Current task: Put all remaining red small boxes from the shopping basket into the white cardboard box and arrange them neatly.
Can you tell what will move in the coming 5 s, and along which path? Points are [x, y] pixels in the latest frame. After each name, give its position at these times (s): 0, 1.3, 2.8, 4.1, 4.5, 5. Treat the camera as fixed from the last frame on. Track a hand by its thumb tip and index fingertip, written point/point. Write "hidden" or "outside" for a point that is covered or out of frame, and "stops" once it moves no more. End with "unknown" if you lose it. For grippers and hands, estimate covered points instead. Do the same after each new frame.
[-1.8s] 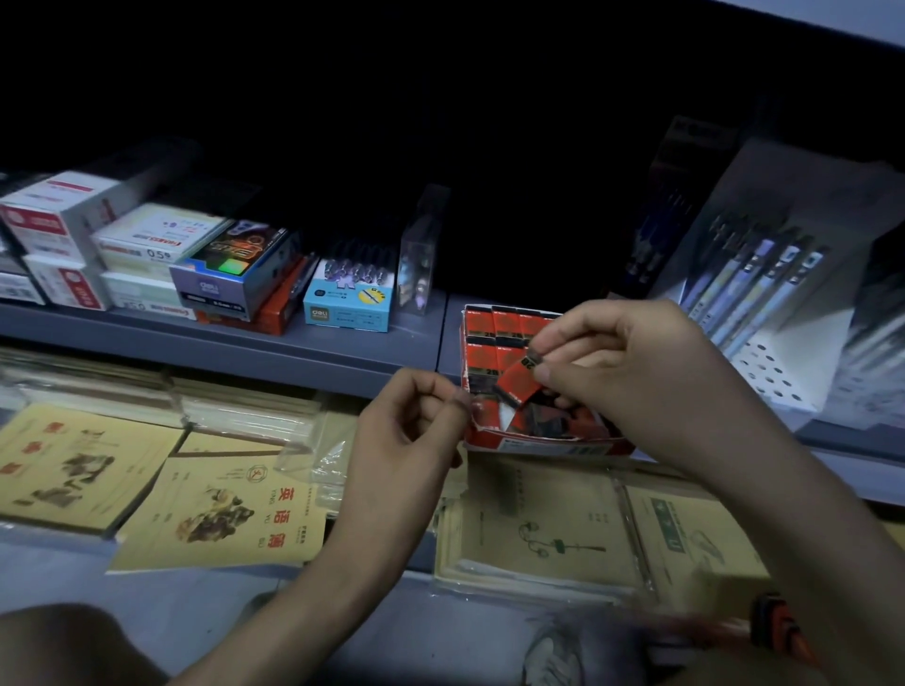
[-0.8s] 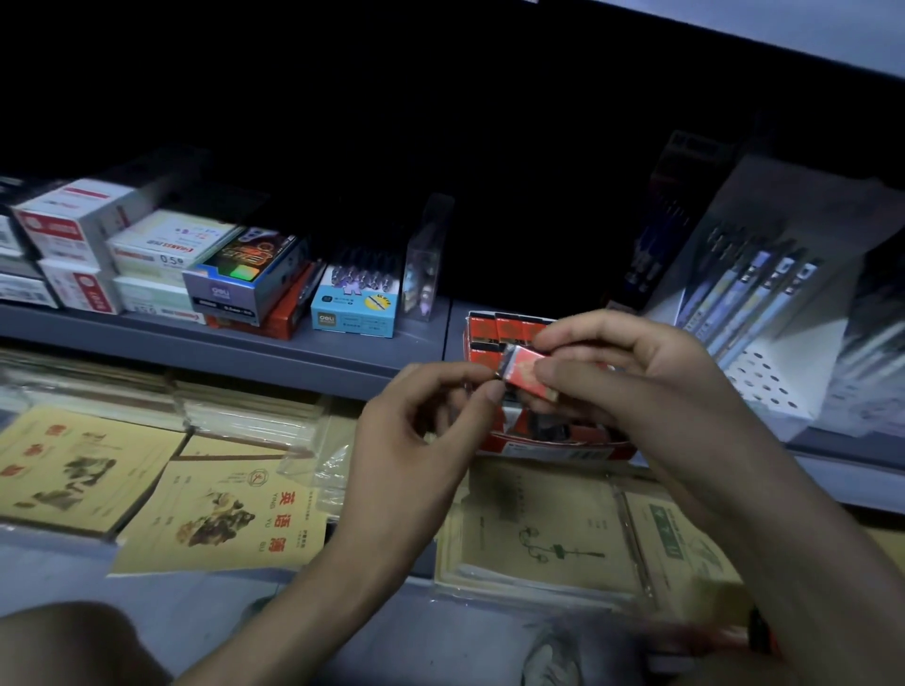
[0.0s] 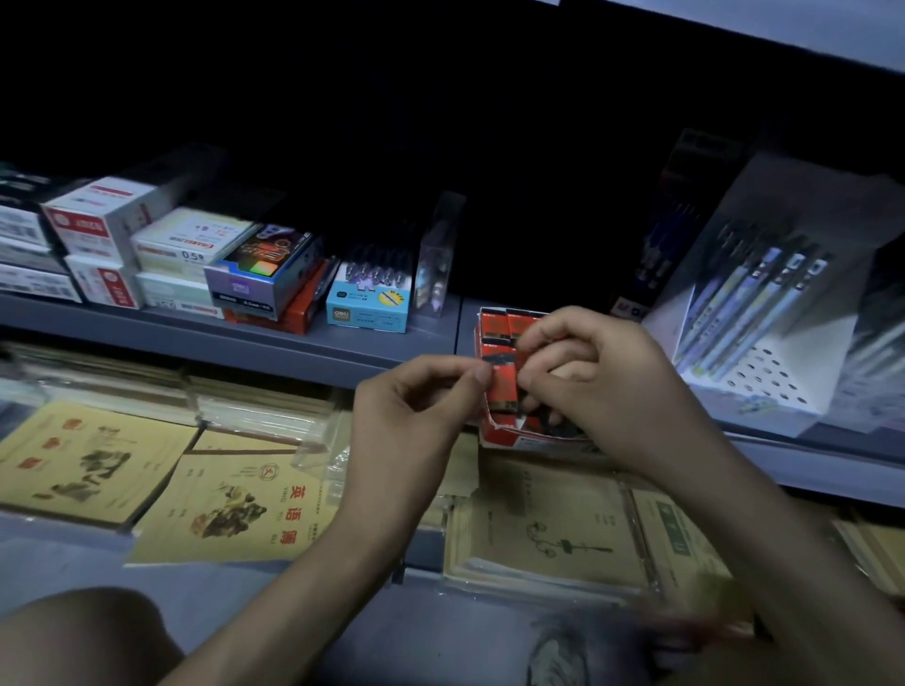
small red box with black ends: [502, 386] [502, 413] [504, 401] [504, 401] [504, 401] hidden
small red box with black ends: hidden hidden [566, 357] [588, 351] [643, 356] [647, 346]
small red box with black ends: hidden hidden [542, 413] [537, 392] [536, 342] [561, 364]
left hand: [483, 377]/[490, 372] [486, 392]/[476, 394] [507, 397]/[488, 385] [557, 403]/[550, 382] [512, 341]/[509, 325] [557, 409]/[534, 430]
right hand: [527, 372]/[521, 347] [499, 400]/[493, 393] [562, 353]/[582, 394] [576, 369]/[578, 346] [566, 353]/[568, 347] [578, 355]/[585, 349]

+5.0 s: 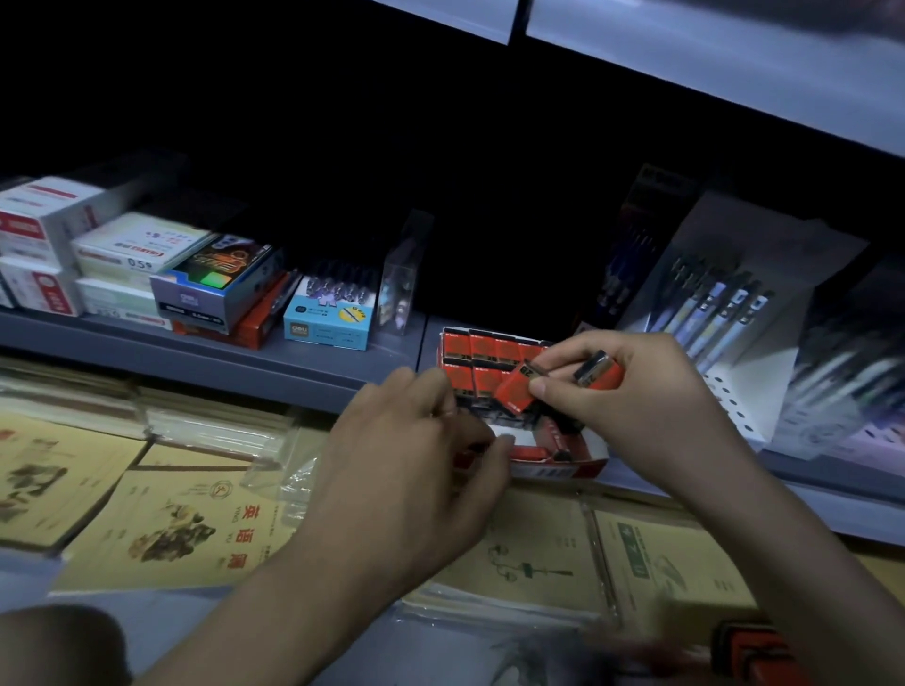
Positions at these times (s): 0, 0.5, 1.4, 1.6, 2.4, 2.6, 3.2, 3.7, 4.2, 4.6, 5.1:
small red box with black ends: [600, 373] [595, 370] [584, 380] [581, 381] [594, 377] [586, 377] [597, 377] [574, 382] [527, 405] [548, 375] [510, 390]
small red box with black ends: [518, 389] [519, 397] [518, 410] [515, 410] [509, 403] [508, 403] [518, 388] [497, 409] [462, 427] stops
left hand: [509, 435]/[488, 455] [527, 463]/[504, 455] [501, 478]/[463, 437] [504, 477]/[460, 435] [502, 474]/[478, 420] [505, 470]/[474, 423] [490, 414]/[486, 397] [456, 396]/[466, 393] [439, 413]/[450, 405] [476, 432]/[464, 438] [493, 429]/[483, 416]
right hand: [534, 380]/[540, 375] [528, 382]/[534, 378] [527, 390]/[546, 395] [526, 393]/[545, 397] [518, 391]/[534, 390] [517, 388]/[525, 370] [523, 401]/[508, 370] [499, 388]/[501, 370] [465, 418]/[476, 418] [535, 366]/[528, 367] [530, 395]/[537, 384]

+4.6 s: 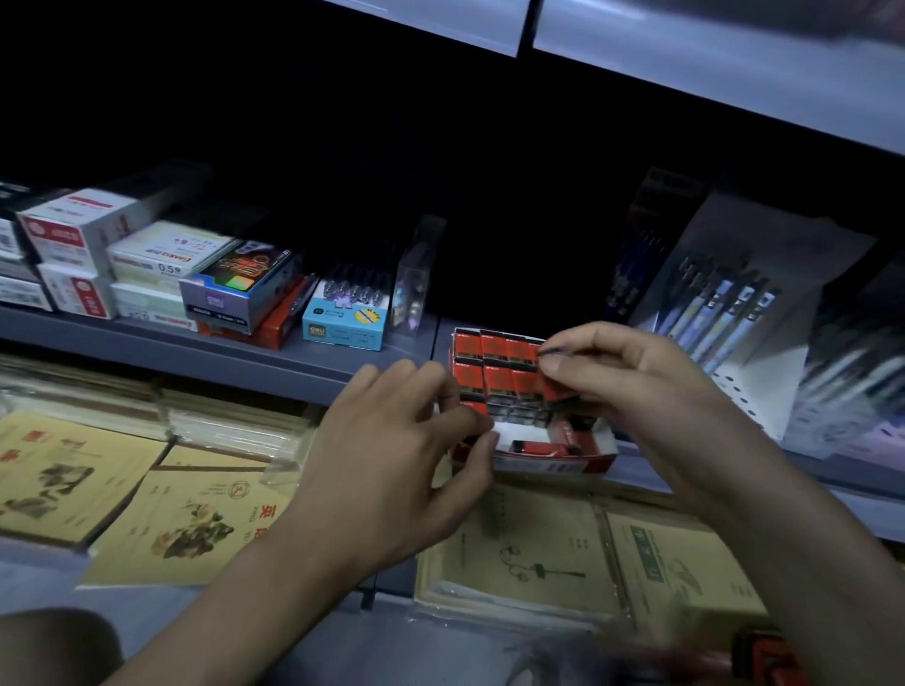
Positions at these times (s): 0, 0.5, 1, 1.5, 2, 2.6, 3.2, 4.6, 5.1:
small red box with black ends: [557, 371] [521, 385] [518, 377] [507, 422] [501, 426] stops
small red box with black ends: [540, 448] [540, 448] [540, 448] [540, 448] [540, 444] [540, 439] [547, 437] [550, 432] [532, 411]
left hand: [488, 426]/[476, 433] [505, 423]/[495, 411] [509, 388]/[513, 377] [479, 409]/[477, 395] [478, 406]/[475, 403] [475, 404]/[458, 412] [470, 409]/[457, 413] [509, 442]/[488, 444] [468, 392]/[469, 398]
right hand: [545, 362]/[538, 363] [540, 390]/[547, 380] [515, 387]/[511, 366] [515, 408]/[518, 400] [524, 408]/[523, 403] [533, 450]/[518, 444] [532, 452]/[515, 443] [542, 431]/[571, 445] [536, 408]/[533, 408]

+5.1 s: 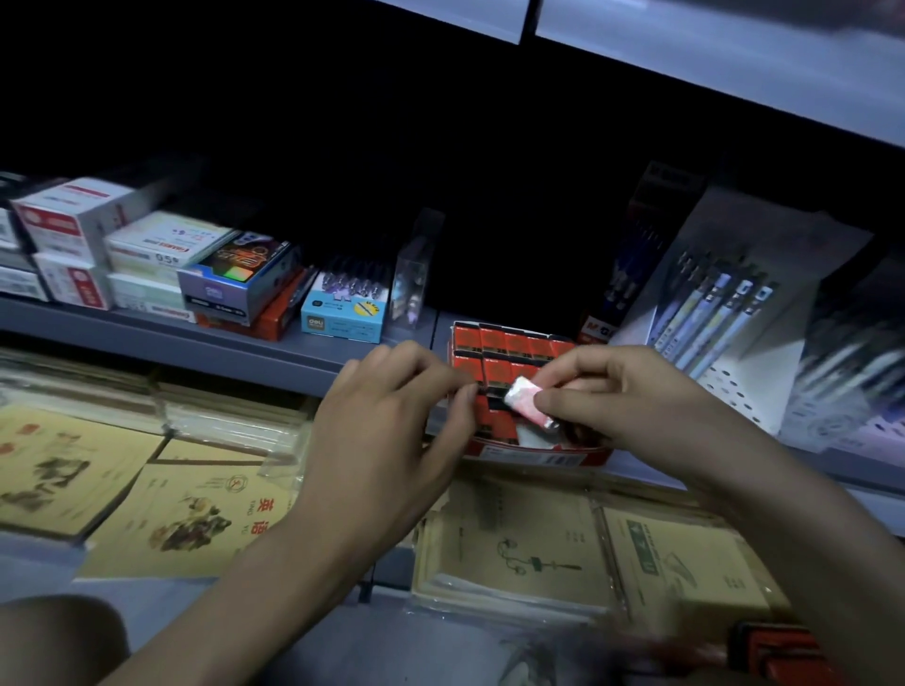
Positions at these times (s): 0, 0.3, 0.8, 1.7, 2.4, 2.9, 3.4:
red and white cardboard display box: [525, 395] [525, 395] [525, 395] [525, 395] [524, 393] [520, 359] [521, 356]
small red box with black ends: [530, 403] [519, 412] [505, 421] [529, 432] [519, 378] stops
left hand: [468, 383]/[468, 390] [468, 387]/[468, 390] [470, 406]/[472, 401] [508, 440]/[503, 423] [479, 448]/[492, 407] [480, 389]/[486, 358] [488, 406]/[476, 364]
right hand: [535, 399]/[532, 400] [526, 413]/[535, 388] [504, 410]/[514, 402] [566, 426]/[533, 432] [564, 489]/[544, 445] [557, 407]/[556, 397] [544, 409]/[547, 373]

